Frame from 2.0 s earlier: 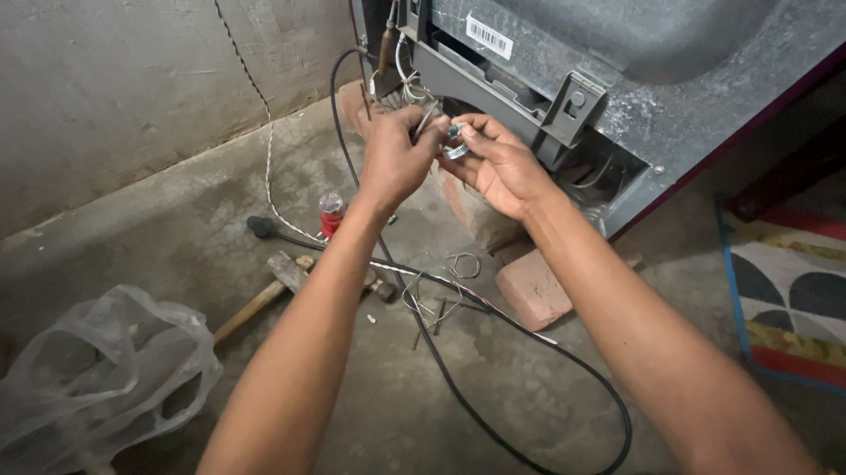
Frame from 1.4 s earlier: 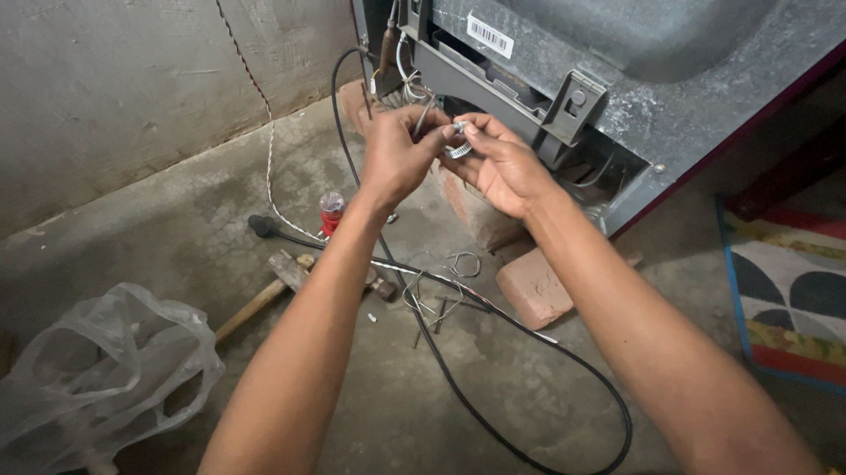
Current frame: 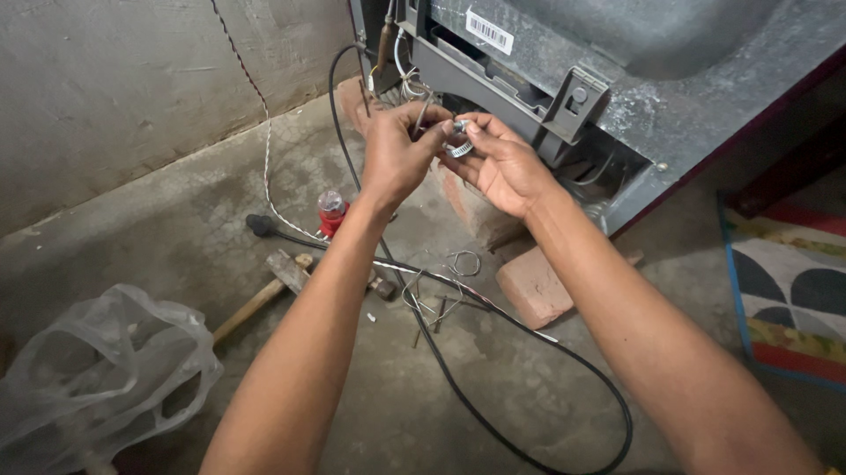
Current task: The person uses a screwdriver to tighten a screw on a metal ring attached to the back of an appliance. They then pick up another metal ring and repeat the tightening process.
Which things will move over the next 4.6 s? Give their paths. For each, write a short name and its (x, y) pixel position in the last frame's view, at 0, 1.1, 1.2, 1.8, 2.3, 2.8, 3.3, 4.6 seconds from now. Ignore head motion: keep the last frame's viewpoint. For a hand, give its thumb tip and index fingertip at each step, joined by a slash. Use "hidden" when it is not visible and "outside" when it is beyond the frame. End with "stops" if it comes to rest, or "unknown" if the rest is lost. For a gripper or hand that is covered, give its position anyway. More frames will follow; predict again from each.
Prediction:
silver metal hose clamp: (459, 139) (460, 138) (459, 138) (457, 136) (458, 137) (462, 136) (472, 133) (483, 126)
black-handled screwdriver: (418, 123) (419, 124) (419, 123) (418, 123) (418, 122) (413, 118) (408, 114) (426, 70)
left hand: (449, 124)/(449, 122) (453, 129)/(449, 129) (453, 130)/(449, 128) (454, 125)/(451, 129) (453, 127)/(452, 124) (416, 86)/(414, 116) (405, 125)/(403, 120) (415, 40)/(406, 8)
right hand: (475, 127)/(461, 121) (474, 125)/(461, 119) (474, 126)/(461, 119) (473, 125)/(460, 118) (473, 124)/(461, 117) (480, 123)/(467, 118) (490, 120)/(478, 116) (509, 110)/(481, 116)

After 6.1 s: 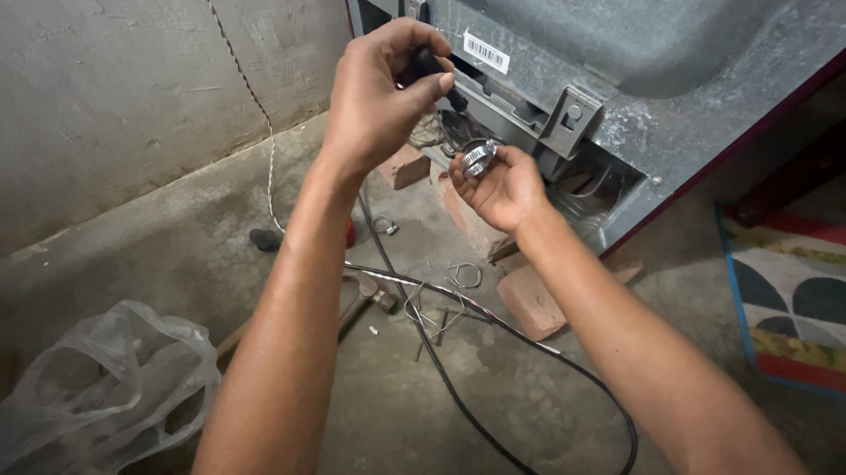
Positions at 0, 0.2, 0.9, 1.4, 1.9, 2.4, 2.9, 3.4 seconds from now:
left hand: (450, 79)/(447, 53) (450, 83)/(447, 57) (457, 82)/(440, 58) (457, 71)/(438, 60) (438, 65)/(434, 59) (434, 79)/(437, 69) (453, 80)/(454, 68) (465, 81)/(466, 54)

